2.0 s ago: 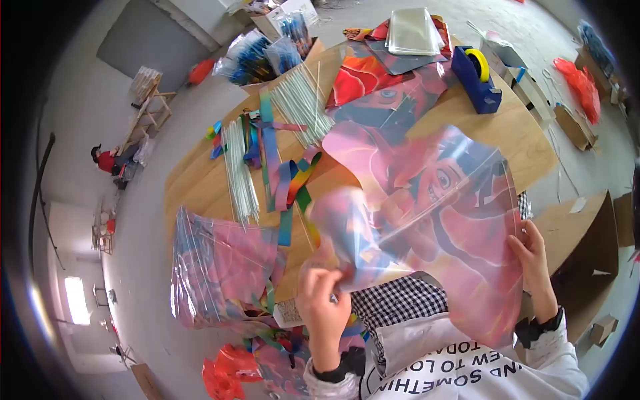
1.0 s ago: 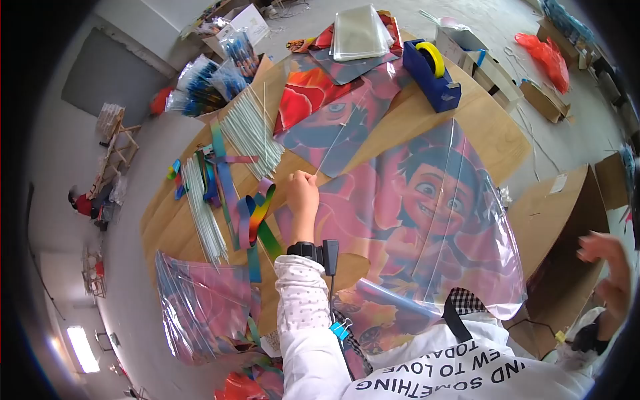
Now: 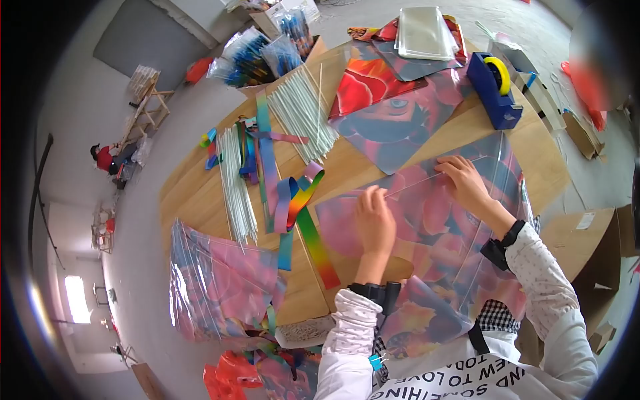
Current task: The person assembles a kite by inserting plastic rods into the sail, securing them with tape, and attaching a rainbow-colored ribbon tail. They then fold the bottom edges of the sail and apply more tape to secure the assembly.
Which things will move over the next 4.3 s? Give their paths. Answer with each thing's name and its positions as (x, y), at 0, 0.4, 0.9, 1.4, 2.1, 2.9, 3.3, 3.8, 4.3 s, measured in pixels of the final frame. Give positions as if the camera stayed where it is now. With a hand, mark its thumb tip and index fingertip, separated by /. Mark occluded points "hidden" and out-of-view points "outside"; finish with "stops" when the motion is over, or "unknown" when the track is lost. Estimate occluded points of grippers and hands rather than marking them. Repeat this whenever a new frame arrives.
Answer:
thin white plastic rod: (418, 183) (417, 183) (414, 182) (404, 181) (374, 190) (376, 194) (375, 191) (382, 188) (381, 187)
left hand: (386, 201)/(385, 193) (401, 209)/(404, 190) (404, 208)/(399, 187) (398, 204)/(388, 187) (368, 211)/(357, 196) stops
right hand: (450, 180)/(440, 170) (446, 173)/(442, 169) (447, 172)/(443, 167) (443, 170)/(439, 163) (419, 178)/(410, 172) (415, 181)/(414, 177) (414, 185)/(412, 178) (421, 180)/(421, 172) (423, 178)/(421, 171)

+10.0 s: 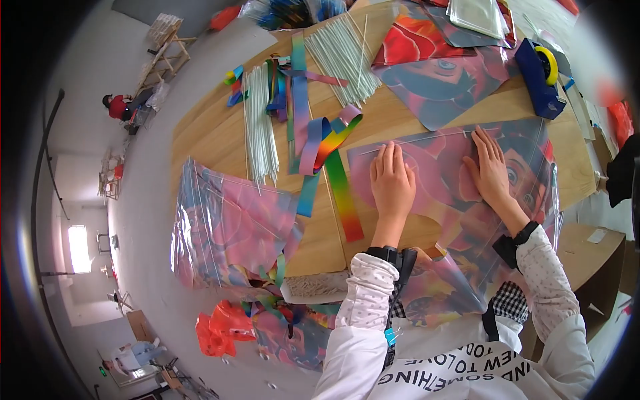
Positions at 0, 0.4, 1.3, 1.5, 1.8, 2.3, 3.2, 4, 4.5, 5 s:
long strip of clear tape: hidden hidden hidden hidden hidden (564, 87) (583, 187) (585, 178) (559, 152) (503, 148)

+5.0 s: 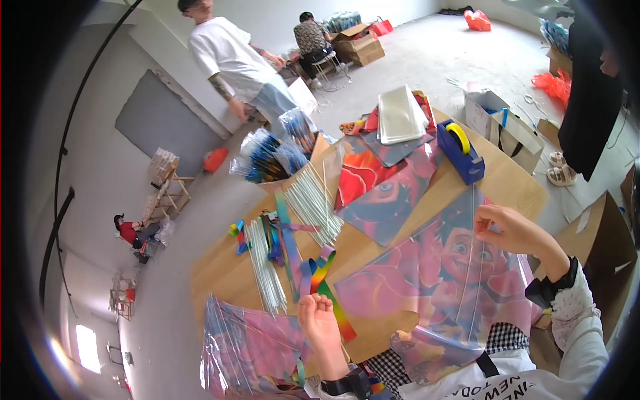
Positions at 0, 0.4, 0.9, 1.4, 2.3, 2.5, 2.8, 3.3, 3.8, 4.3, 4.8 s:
long strip of clear tape: (400, 250) (390, 252) stops
left hand: (307, 300)/(308, 299) (318, 288)/(318, 290) (333, 278)/(334, 281) (338, 280)/(338, 282) stops
right hand: (481, 238)/(482, 230) (459, 222)/(460, 220) (442, 214)/(440, 205) (439, 216)/(440, 206) (438, 216)/(438, 205) (437, 216)/(437, 206) (436, 217)/(437, 206) (437, 217)/(437, 207) (437, 217)/(438, 206) stops

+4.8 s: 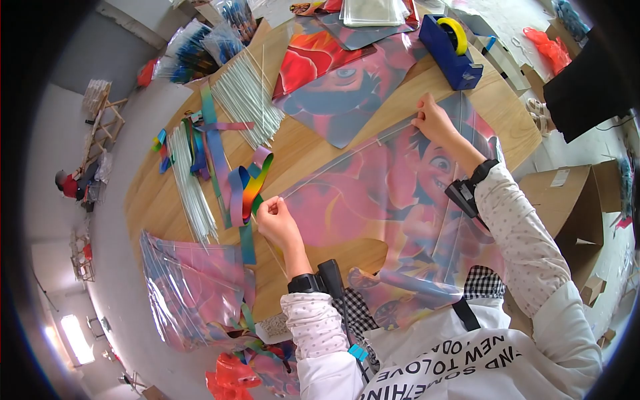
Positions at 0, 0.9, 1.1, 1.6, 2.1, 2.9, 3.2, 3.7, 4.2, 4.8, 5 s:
short piece of clear tape: hidden hidden hidden hidden hidden hidden hidden (467, 58) (473, 67) (449, 101) (400, 156)
left hand: (278, 198)/(277, 200) (287, 202)/(273, 187) (317, 201)/(297, 181) (320, 205)/(298, 183) (321, 204)/(299, 182) (342, 193)/(322, 169) (341, 201)/(326, 179) (345, 209)/(332, 192) (345, 209)/(332, 192) (343, 206)/(332, 192) (350, 192)/(344, 176)
right hand: (414, 121)/(420, 105) (418, 118)/(418, 108) (368, 147)/(363, 135) (342, 154)/(341, 146) (379, 128)/(376, 124) (399, 158)/(391, 142) (456, 108)/(455, 101) (469, 59)/(470, 65) (477, 64)/(479, 70) (448, 101)/(448, 102) (404, 155)/(402, 150)

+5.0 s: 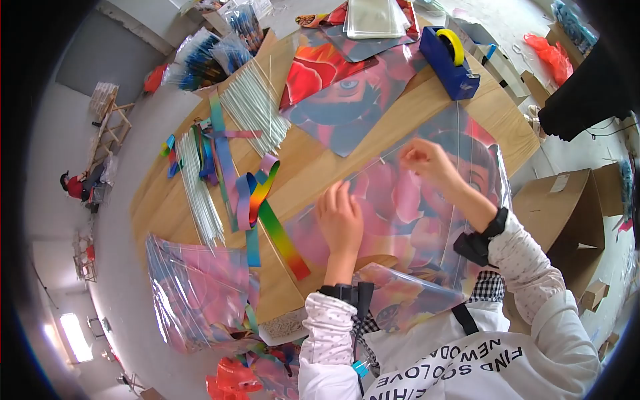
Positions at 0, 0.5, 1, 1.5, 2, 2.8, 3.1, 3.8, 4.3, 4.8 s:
short piece of clear tape: (400, 164) (368, 173) (368, 171) (369, 171) (373, 170) hidden hidden hidden hidden hidden
short piece of clear tape: hidden hidden hidden hidden hidden hidden (469, 70) (474, 78) (473, 78) (453, 103)
left hand: (353, 198)/(347, 183) (362, 193)/(356, 173) (364, 191)/(358, 169) (366, 190)/(362, 164) (370, 184)/(366, 161) (375, 197)/(369, 174) stops
right hand: (403, 163)/(402, 158) (371, 172)/(379, 165) (378, 165)/(376, 166) (380, 160)/(377, 166) (390, 167)/(383, 171) (466, 68)/(468, 75) (468, 60)/(467, 65) (476, 79)/(476, 84) (477, 81)/(473, 83) (456, 100)/(453, 104)

